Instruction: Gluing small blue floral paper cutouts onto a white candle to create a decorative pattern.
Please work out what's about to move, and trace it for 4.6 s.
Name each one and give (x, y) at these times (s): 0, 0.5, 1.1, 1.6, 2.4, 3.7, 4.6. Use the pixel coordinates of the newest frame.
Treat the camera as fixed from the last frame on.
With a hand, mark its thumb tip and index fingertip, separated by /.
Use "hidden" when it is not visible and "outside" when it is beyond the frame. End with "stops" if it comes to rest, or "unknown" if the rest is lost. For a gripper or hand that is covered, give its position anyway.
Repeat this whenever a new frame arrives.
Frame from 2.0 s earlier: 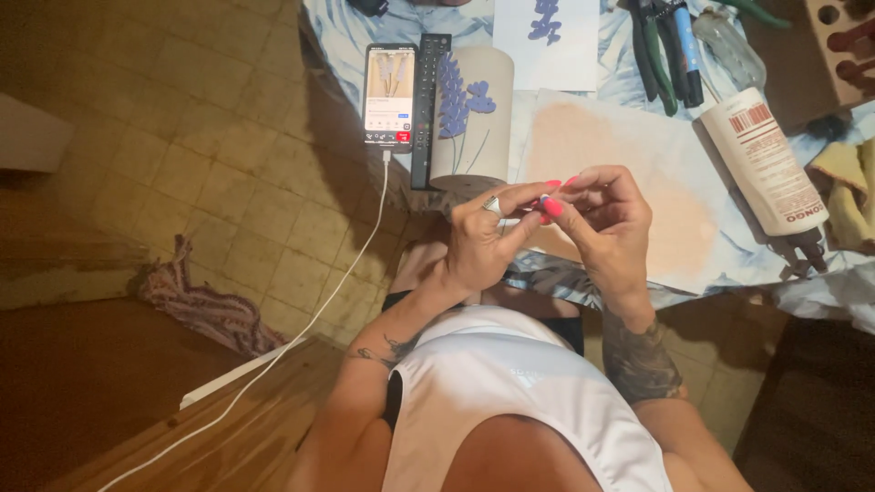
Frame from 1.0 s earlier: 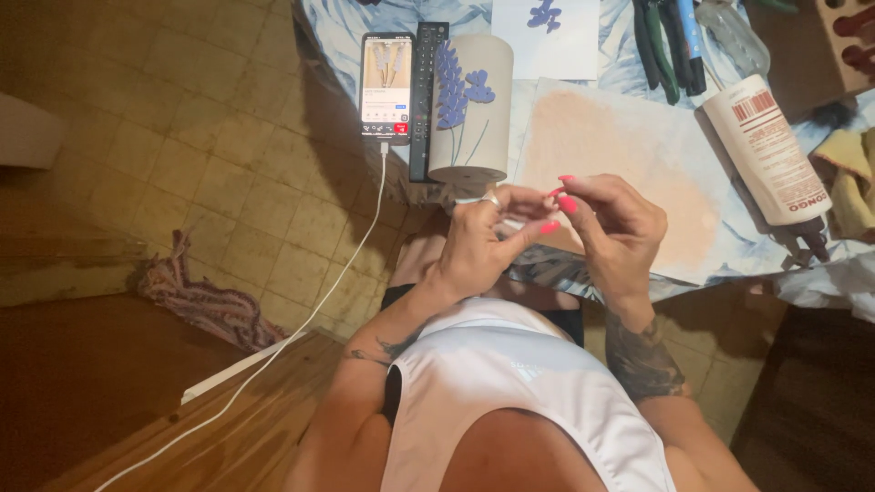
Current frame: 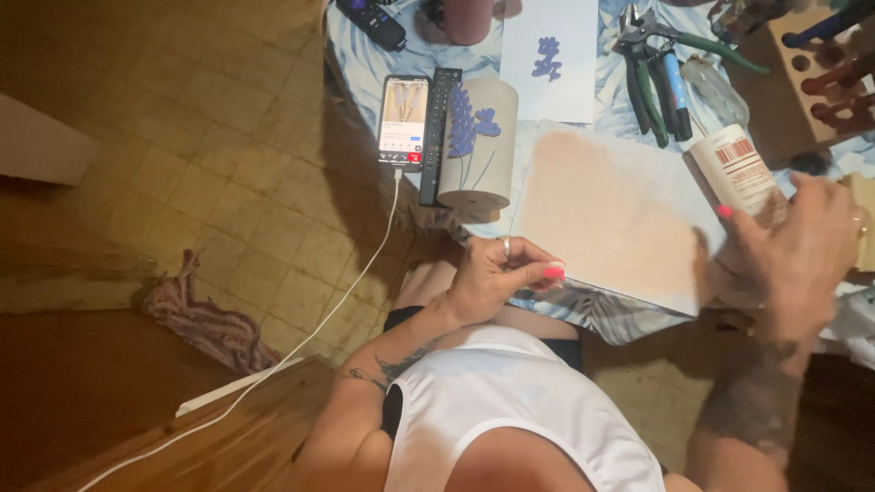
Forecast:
white glue bottle with dark nozzle: (740, 183) (815, 197) (779, 241) (777, 258) (831, 201) (675, 103) (675, 103)
small blue paper petal: (562, 275) (558, 227) (579, 234) (583, 234) (577, 246) (506, 133) (497, 111)
left hand: (553, 273)/(556, 267) (556, 234)/(549, 226) (570, 237)/(568, 231) (577, 237)/(575, 235) (576, 250)/(566, 247) (488, 163)/(489, 146) (486, 165)/(490, 164)
right hand: (723, 208)/(796, 180) (810, 195)/(837, 182) (764, 283)/(853, 212) (760, 305)/(831, 226) (787, 214)/(831, 183) (529, 131)/(516, 126) (508, 112)/(506, 102)

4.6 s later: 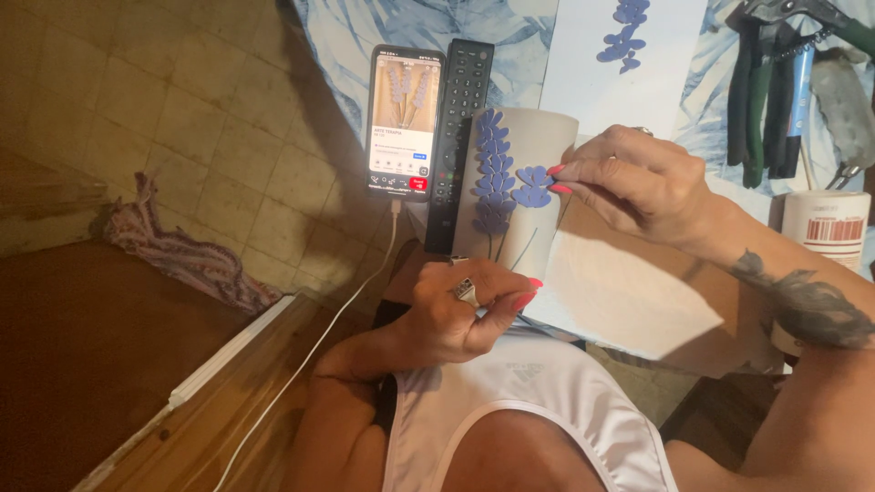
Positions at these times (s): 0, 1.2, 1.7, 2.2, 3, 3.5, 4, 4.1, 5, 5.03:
left hand: (524, 292)/(529, 287) (547, 292)/(525, 201) (554, 293)/(529, 203) (555, 294)/(528, 202) (546, 289)/(521, 202) (550, 285)/(525, 199) stops

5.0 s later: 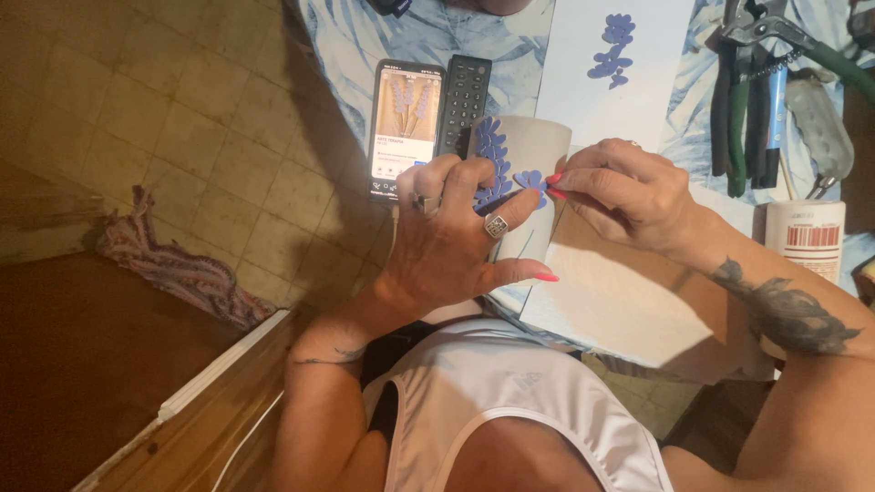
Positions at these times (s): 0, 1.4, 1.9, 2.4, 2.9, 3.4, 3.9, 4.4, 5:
small blue paper petal: (618, 81) (610, 85) (665, 184) (611, 369) (620, 391) (613, 376) (611, 369) (615, 386) (625, 416)
left hand: (549, 278)/(526, 201) (478, 253)/(459, 200) (513, 356)/(517, 315) (583, 405)/(596, 387) (597, 384)/(606, 373) (597, 371)/(603, 358) (594, 366)/(603, 354) (601, 386)/(609, 371) (614, 408)/(617, 403)
right hand: (553, 189)/(550, 184) (620, 94)/(609, 81) (686, 181)/(675, 181) (606, 357)/(633, 353) (611, 384)/(635, 391) (610, 372)/(632, 365) (609, 372)/(636, 355) (614, 382)/(618, 380) (617, 414)/(615, 401)

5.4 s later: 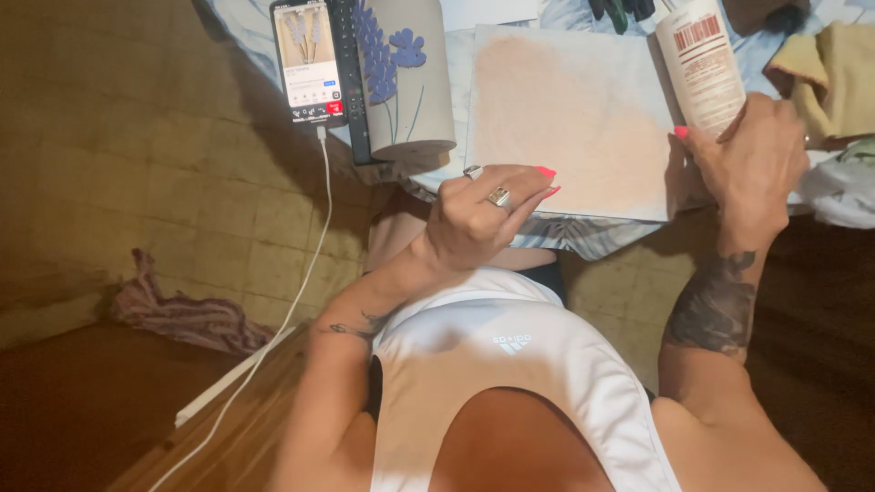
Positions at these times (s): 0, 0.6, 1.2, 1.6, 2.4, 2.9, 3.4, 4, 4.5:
white glue bottle with dark nozzle: (704, 79) (824, 128) (857, 134) (868, 133) outside (836, 31) (743, 73) stops
small blue paper petal: (555, 180) (570, 180) (562, 184) (556, 186) (559, 182) (564, 198) (536, 174) (524, 165) (516, 167)
left hand: (550, 188)/(547, 180) (567, 183)/(559, 179) (542, 170)/(541, 189) (533, 169)/(530, 199) (525, 173)/(545, 188) (556, 206)/(558, 211) (523, 181)/(521, 185) (518, 177)/(513, 181) (512, 178)/(510, 187)
right hand: (681, 131)/(745, 114) (765, 188)/(837, 127) (758, 195)/(789, 113) (754, 193)/(781, 113) (745, 203)/(767, 125) (750, 95)/(799, 74) (566, 173)/(557, 162) (525, 166)/(524, 149) (513, 166)/(516, 152)

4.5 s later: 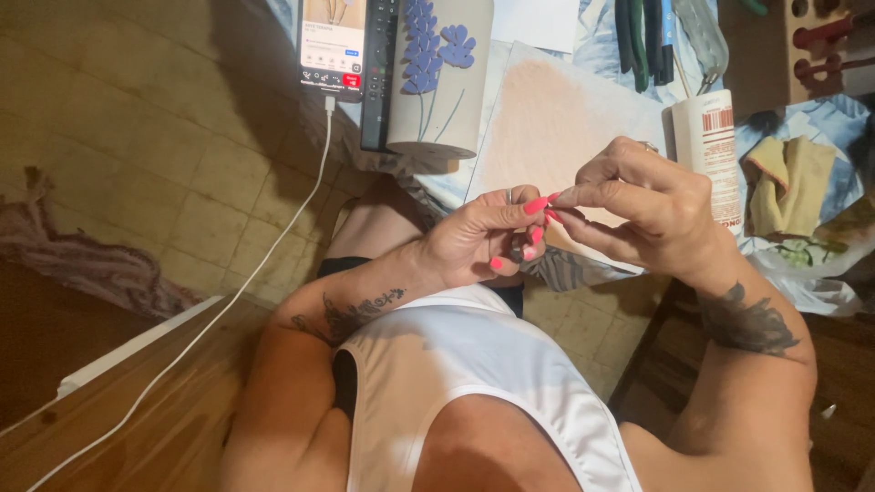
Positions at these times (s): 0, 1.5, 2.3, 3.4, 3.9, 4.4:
small blue paper petal: (550, 206) (502, 39) (475, 19) stops
left hand: (537, 214)/(532, 222) (422, 172)/(444, 188) (430, 138)/(428, 151) (474, 56)/outside (483, 53)/(471, 3) (482, 67)/(465, 6)
right hand: (553, 207)/(561, 195) (511, 38)/(512, 27) (482, 27)/(481, 8) stops

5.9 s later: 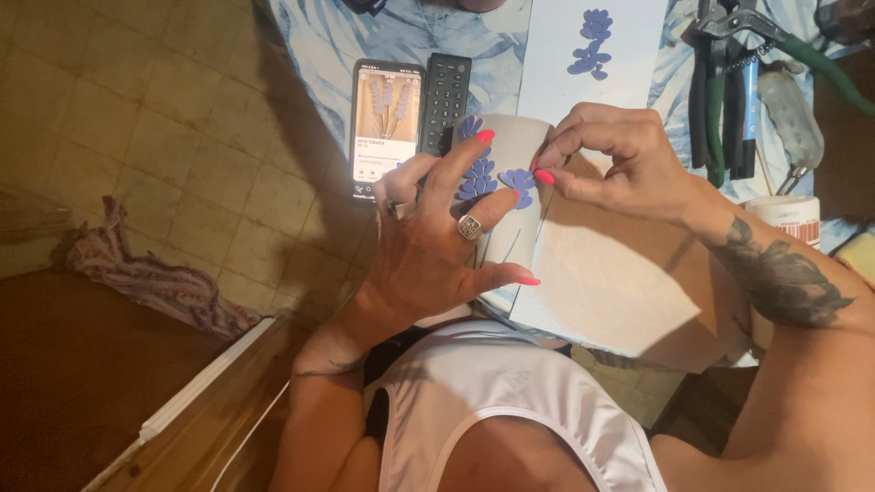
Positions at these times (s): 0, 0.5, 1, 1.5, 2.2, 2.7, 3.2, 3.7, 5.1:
right hand: (545, 171)/(541, 165) (542, 175)/(543, 169) (546, 175)/(541, 169) (543, 173)/(542, 168) (554, 177)/(540, 175) (560, 167)/(558, 164) (555, 171)/(552, 166) (551, 178)/(551, 178) (551, 184)/(548, 185)

